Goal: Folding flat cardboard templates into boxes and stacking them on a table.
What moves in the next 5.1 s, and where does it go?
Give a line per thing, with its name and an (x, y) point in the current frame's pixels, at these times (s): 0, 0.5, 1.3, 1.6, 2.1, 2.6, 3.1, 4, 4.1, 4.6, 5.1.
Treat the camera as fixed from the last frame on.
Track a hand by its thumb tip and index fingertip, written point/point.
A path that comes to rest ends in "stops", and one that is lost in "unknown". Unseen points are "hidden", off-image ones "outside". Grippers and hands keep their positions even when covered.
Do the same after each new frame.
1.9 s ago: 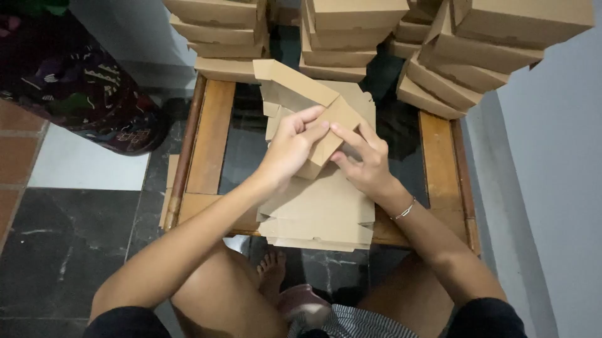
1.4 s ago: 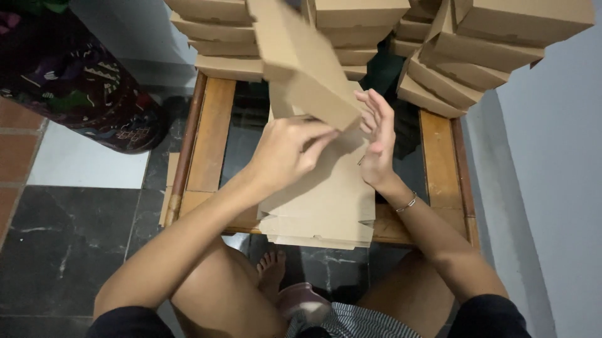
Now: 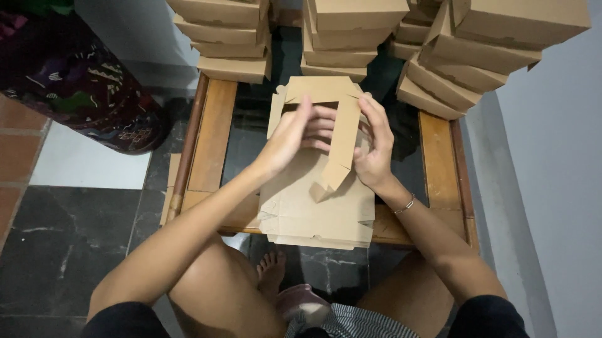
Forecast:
partly folded brown cardboard box: (334, 127) (332, 127) (326, 84) (315, 95) (308, 87) (312, 91) (306, 92) (378, 98) (400, 107) (373, 100) (383, 100)
left hand: (308, 93)/(343, 114) (333, 101)/(345, 117) (333, 108)/(340, 100) (324, 109)/(331, 104) (325, 112)/(322, 104) (334, 122)/(331, 115) (336, 125)/(333, 119) (359, 179)/(353, 181) (368, 167)/(350, 175) (327, 131)/(333, 119) (319, 118)/(322, 125)
right hand: (354, 153)/(361, 99) (352, 157)/(357, 98) (351, 129)/(352, 114) (354, 118)/(362, 107) (348, 123)/(374, 108) (369, 123)/(367, 118) (363, 125)/(358, 128) (390, 123)/(391, 126) (384, 127)/(387, 129) (323, 142)/(324, 135) (325, 142)/(324, 140)

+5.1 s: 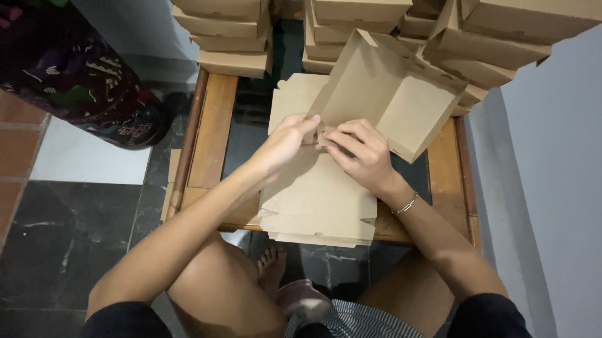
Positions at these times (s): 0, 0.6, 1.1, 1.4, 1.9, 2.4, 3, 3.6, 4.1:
partly folded brown cardboard box: (388, 96) (373, 84) (350, 93) (352, 99) (327, 134) (271, 106) (285, 111) (293, 94) (295, 90)
left hand: (321, 114)/(324, 120) (338, 130)/(324, 82) (320, 129)/(318, 138) (332, 148)/(331, 153) (319, 206)/(311, 211) (325, 141)/(327, 151) (341, 162)/(327, 161) (340, 141)/(337, 144) (334, 140)/(336, 146)
right hand: (327, 139)/(326, 136) (346, 125)/(344, 127) (338, 132)/(340, 132) (343, 137)/(356, 136) (366, 148)/(359, 138) (333, 130)/(344, 130) (344, 136)/(338, 137) (349, 121)/(344, 123) (350, 128)/(345, 128)

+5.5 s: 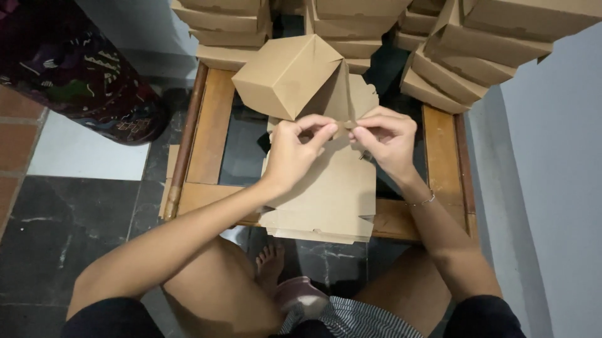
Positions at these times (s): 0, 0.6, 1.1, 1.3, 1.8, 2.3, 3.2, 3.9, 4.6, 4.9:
partly folded brown cardboard box: (293, 84) (291, 92) (291, 90) (293, 90) (289, 92) (295, 92) (302, 110) (299, 120) (301, 124) (303, 124)
left hand: (335, 129)/(340, 125) (335, 120)/(334, 116) (340, 128)/(336, 117) (337, 124)/(334, 119) (333, 123)/(332, 118) (342, 123)/(344, 109) (356, 137)/(357, 126) (356, 145)/(357, 140) (366, 149)/(367, 145) (367, 147)/(368, 138)
right hand: (351, 127)/(351, 125) (349, 126)/(348, 127) (347, 128)/(349, 123) (350, 126)/(350, 124) (346, 126)/(345, 125) (350, 122)/(351, 120) (361, 130)/(361, 130) (360, 139)/(361, 139) (361, 142)/(365, 145) (361, 147)/(367, 147)

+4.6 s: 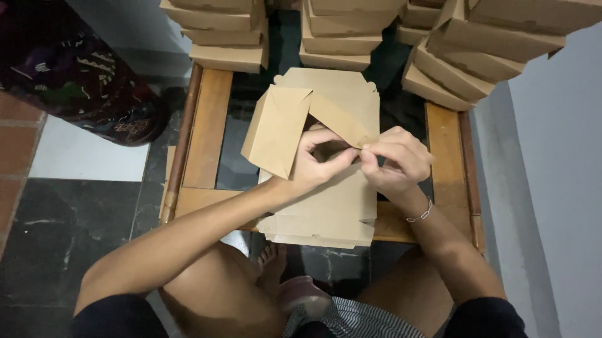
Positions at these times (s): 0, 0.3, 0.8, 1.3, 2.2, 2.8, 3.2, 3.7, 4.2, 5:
partly folded brown cardboard box: (296, 127) (298, 127) (298, 124) (294, 119) (303, 167) (303, 166) (303, 167) (302, 165) stops
left hand: (364, 152)/(365, 148) (365, 151)/(366, 141) (366, 143)/(365, 136) (354, 133)/(359, 118) (320, 140)/(321, 135) (322, 130)/(319, 127) (325, 126)/(323, 130) (341, 127)/(324, 134) (336, 130)/(332, 126) (312, 125)/(317, 121)
right hand: (359, 145)/(364, 147) (360, 149)/(365, 150) (363, 135)/(367, 139) (338, 150)/(362, 123) (340, 135)/(337, 122) (339, 132)/(334, 130) (340, 134)/(336, 131) (348, 109)/(339, 112) (349, 113)/(343, 127) (337, 125)/(339, 128)

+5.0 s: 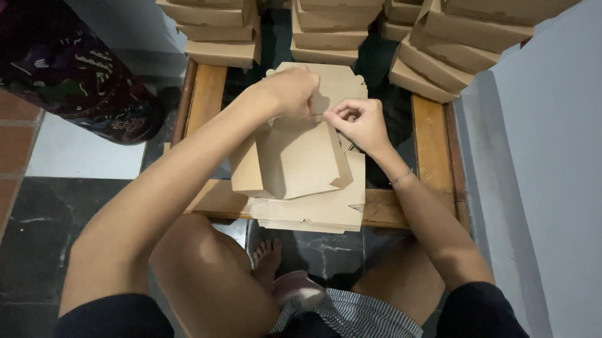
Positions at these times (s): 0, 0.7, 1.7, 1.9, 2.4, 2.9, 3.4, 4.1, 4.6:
partly folded brown cardboard box: (292, 152) (304, 134) (318, 98) (320, 90) (309, 86) (293, 83) (291, 79) (296, 76) (294, 82)
left hand: (304, 115)/(308, 112) (301, 79)/(292, 79) (317, 156)/(291, 149) (323, 117)/(322, 128) (330, 103)/(333, 111) (332, 105)/(329, 101) (321, 100)/(320, 105) (324, 107)/(320, 113) (327, 109)/(331, 111)
right hand: (327, 115)/(329, 118) (342, 103)/(341, 109) (358, 112)/(360, 118) (361, 112)/(356, 115) (347, 106)/(345, 104) (347, 100)/(350, 96) (343, 103)/(346, 98) (336, 109)/(339, 107) (339, 107)/(342, 106)

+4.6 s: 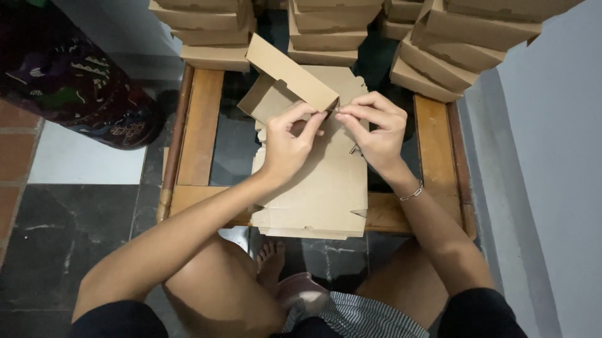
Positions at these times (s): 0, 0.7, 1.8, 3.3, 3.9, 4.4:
partly folded brown cardboard box: (290, 86) (295, 91) (292, 100) (300, 107) (297, 101) (298, 100)
left hand: (324, 112)/(328, 114) (324, 114)/(333, 105) (325, 109)/(326, 109) (338, 128)/(336, 111) (334, 123)/(335, 121) (331, 124)/(335, 116)
right hand: (337, 110)/(340, 109) (338, 115)/(343, 114) (338, 115)/(340, 116) (348, 114)/(355, 117) (343, 115)/(350, 117) (345, 117)/(351, 120)

